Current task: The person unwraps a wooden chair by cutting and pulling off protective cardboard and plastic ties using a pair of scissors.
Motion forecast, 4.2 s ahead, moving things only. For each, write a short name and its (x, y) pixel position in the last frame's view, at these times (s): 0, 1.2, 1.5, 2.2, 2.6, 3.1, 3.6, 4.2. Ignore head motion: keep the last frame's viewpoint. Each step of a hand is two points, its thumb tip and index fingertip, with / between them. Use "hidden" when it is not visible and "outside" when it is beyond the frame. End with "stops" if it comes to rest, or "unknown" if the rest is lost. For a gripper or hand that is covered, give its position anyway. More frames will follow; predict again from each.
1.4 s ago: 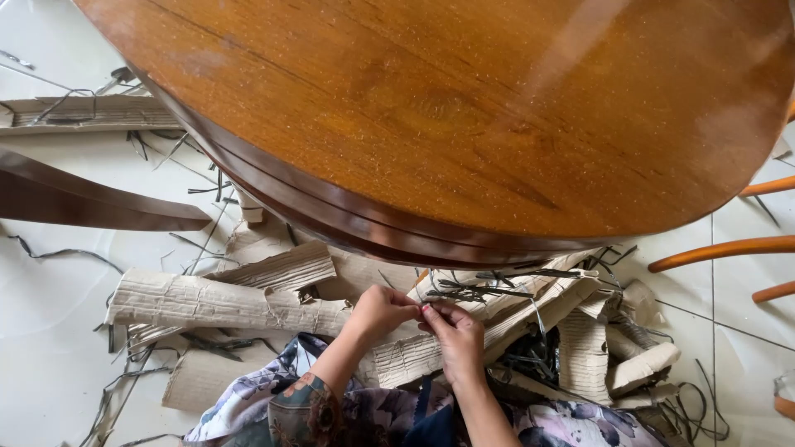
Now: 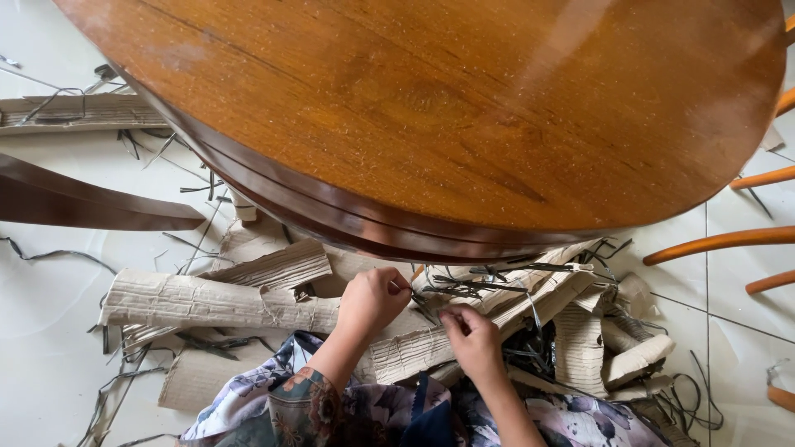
round-seat wooden chair: (447, 87) (447, 87) (465, 48) (412, 28) (445, 47) (373, 56) (412, 26) (487, 37)
black plastic tie: (425, 307) (446, 314) (446, 314) (363, 361) (374, 344) hidden hidden hidden
left hand: (401, 294)/(401, 293) (408, 282)/(374, 225) (367, 264)/(313, 208) (202, 229)/(235, 183) (249, 240)/(259, 178) (404, 291)/(381, 273) (377, 293)/(355, 266) (329, 263)/(326, 238)
right hand: (443, 318)/(441, 312) (513, 293)/(510, 274) (475, 297)/(470, 296) (396, 310)/(406, 293) (400, 321)/(403, 311) (651, 189)/(574, 164) (689, 230)/(605, 178) (623, 285)/(554, 231)

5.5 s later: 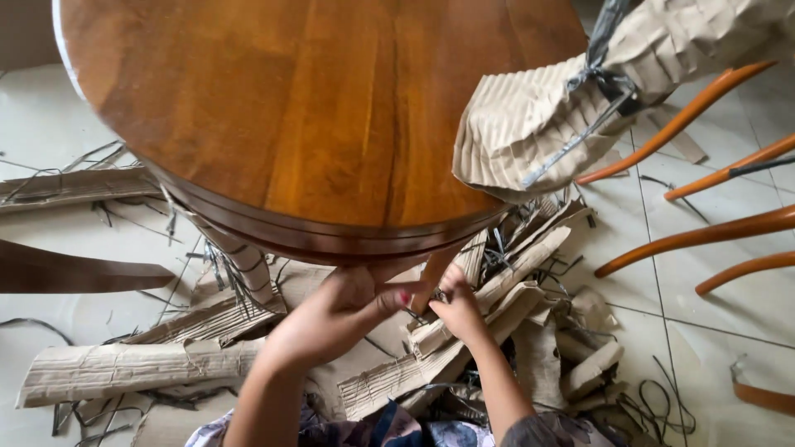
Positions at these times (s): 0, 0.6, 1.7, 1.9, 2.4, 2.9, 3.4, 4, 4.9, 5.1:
round-seat wooden chair: (329, 87) (295, 76) (295, 78) (285, 81) (299, 86) (356, 94) (327, 100) (327, 62) stops
corrugated cardboard sleeve: hidden (451, 267) (451, 267) (451, 267) (451, 267) (451, 267) (451, 267) (451, 267) (369, 373) (327, 384)
left hand: (398, 300)/(400, 286) (309, 263)/(319, 278) (241, 286)/(239, 232) (400, 294)/(334, 245) (353, 287)/(339, 276) (348, 291)/(341, 279) (357, 287)/(339, 282) (388, 389)/(382, 353) (392, 363)/(376, 345) (346, 368)/(335, 346)
right hand: (428, 302)/(446, 268) (377, 343)/(392, 280) (356, 314)/(353, 292) (533, 191)/(491, 177) (509, 197)/(481, 187) (521, 230)/(500, 212) (427, 372)/(427, 356) (430, 306)/(444, 293) (428, 409)/(441, 368) (372, 420)/(413, 269)

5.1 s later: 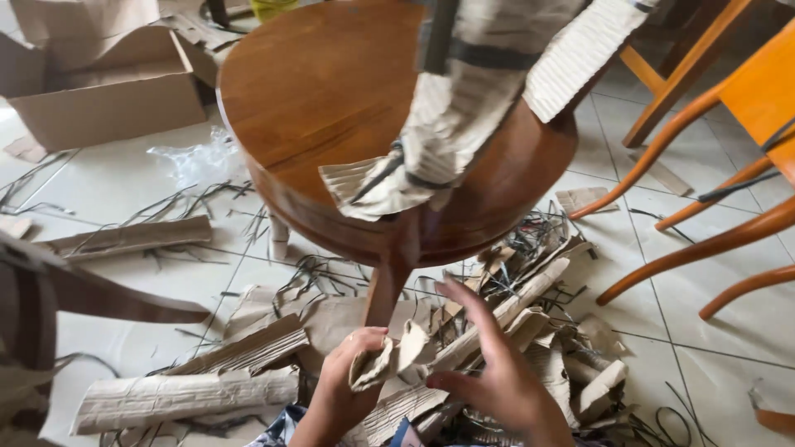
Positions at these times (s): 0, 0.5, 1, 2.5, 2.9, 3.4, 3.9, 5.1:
corrugated cardboard sleeve: (388, 360) (368, 311) (356, 311) (353, 301) stops
black plastic tie: hidden hidden hidden (416, 292) (407, 289) (399, 304) (413, 307) (383, 293)
left hand: (391, 369)/(384, 346) (369, 323)/(358, 309) (384, 337)/(341, 273) (352, 290)/(366, 292) (349, 270)/(374, 271) (368, 317)/(367, 308) (397, 308)/(397, 295) (390, 320)/(394, 315)
right hand: (424, 386)/(447, 278) (407, 325)/(412, 317) (407, 331)/(415, 311) (445, 291)/(440, 285) (434, 303)/(416, 283) (423, 333)/(428, 311) (430, 315)/(430, 302) (415, 329)/(409, 318)

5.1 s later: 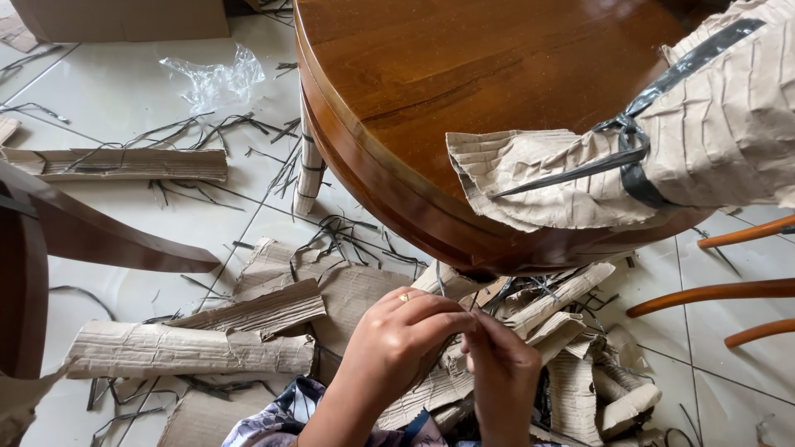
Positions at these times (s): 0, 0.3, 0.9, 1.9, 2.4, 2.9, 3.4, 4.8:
black plastic tie: (443, 286) (444, 296) (465, 303) (453, 296) (462, 288) (460, 295) (464, 296) (489, 302)
left hand: (462, 325)/(468, 320) (460, 346)/(469, 338) (465, 339)/(468, 338) (401, 257)/(414, 277) (406, 277)/(419, 306) (453, 307)/(459, 335) (454, 323)/(461, 314) (475, 325)/(481, 312)
right hand: (469, 328)/(463, 313) (456, 325)/(456, 302) (484, 338)/(483, 323) (479, 341)/(468, 359) (480, 308)/(489, 312) (480, 302)/(481, 304) (490, 317)/(493, 315) (488, 367)/(480, 353)

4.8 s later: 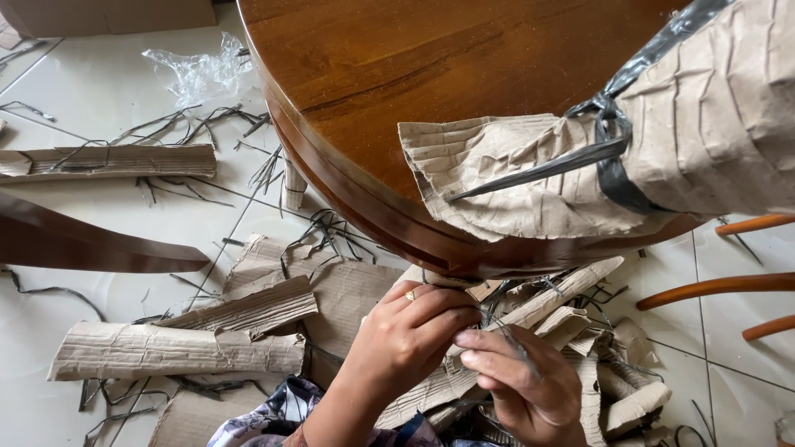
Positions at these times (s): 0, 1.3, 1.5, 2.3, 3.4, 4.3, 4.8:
black plastic tie: (478, 304) (455, 289) (453, 288) (462, 294) (455, 288) stops
black plastic tie: hidden hidden hidden hidden hidden (503, 358) (490, 373)
small metal scissors: (522, 353) (501, 337) (510, 321) (508, 335) hidden hidden hidden
left hand: (463, 329)/(469, 315) (465, 339)/(432, 337) (445, 350)/(426, 328) (454, 313)/(404, 303) (417, 298)/(389, 289) (473, 377)/(478, 358) (487, 379)/(471, 381)
right hand: (476, 375)/(468, 360) (463, 331)/(460, 308) (475, 306)/(457, 322) (465, 314)/(464, 305) (486, 288)/(490, 279) (522, 370)/(524, 344) (497, 380)/(493, 374)

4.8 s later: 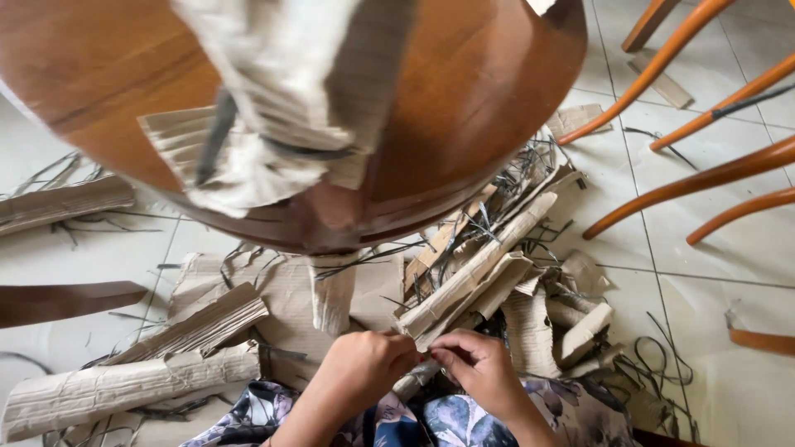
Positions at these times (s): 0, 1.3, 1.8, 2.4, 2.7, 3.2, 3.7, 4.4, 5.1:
black plastic tie: (422, 351) (331, 289) (322, 308) (341, 340) (338, 331) (354, 334) (342, 337) (349, 327) (333, 310)
small metal scissors: hidden hidden hidden (372, 376) (381, 328) (382, 369) hidden hidden hidden
left hand: (415, 358)/(403, 363) (304, 262)/(311, 243) (288, 336)/(292, 335) (337, 344)/(346, 331) (342, 337)/(330, 302) (328, 343)/(341, 334) (324, 346)/(339, 350) (309, 361)/(310, 355) (289, 336)/(298, 331)
right hand: (433, 357)/(428, 352) (383, 294)/(383, 308) (376, 325)/(374, 311) (353, 375)/(346, 359) (371, 341)/(372, 298) (371, 338)/(366, 323) (362, 334)/(352, 321) (397, 305)/(378, 322) (378, 332)/(381, 336)

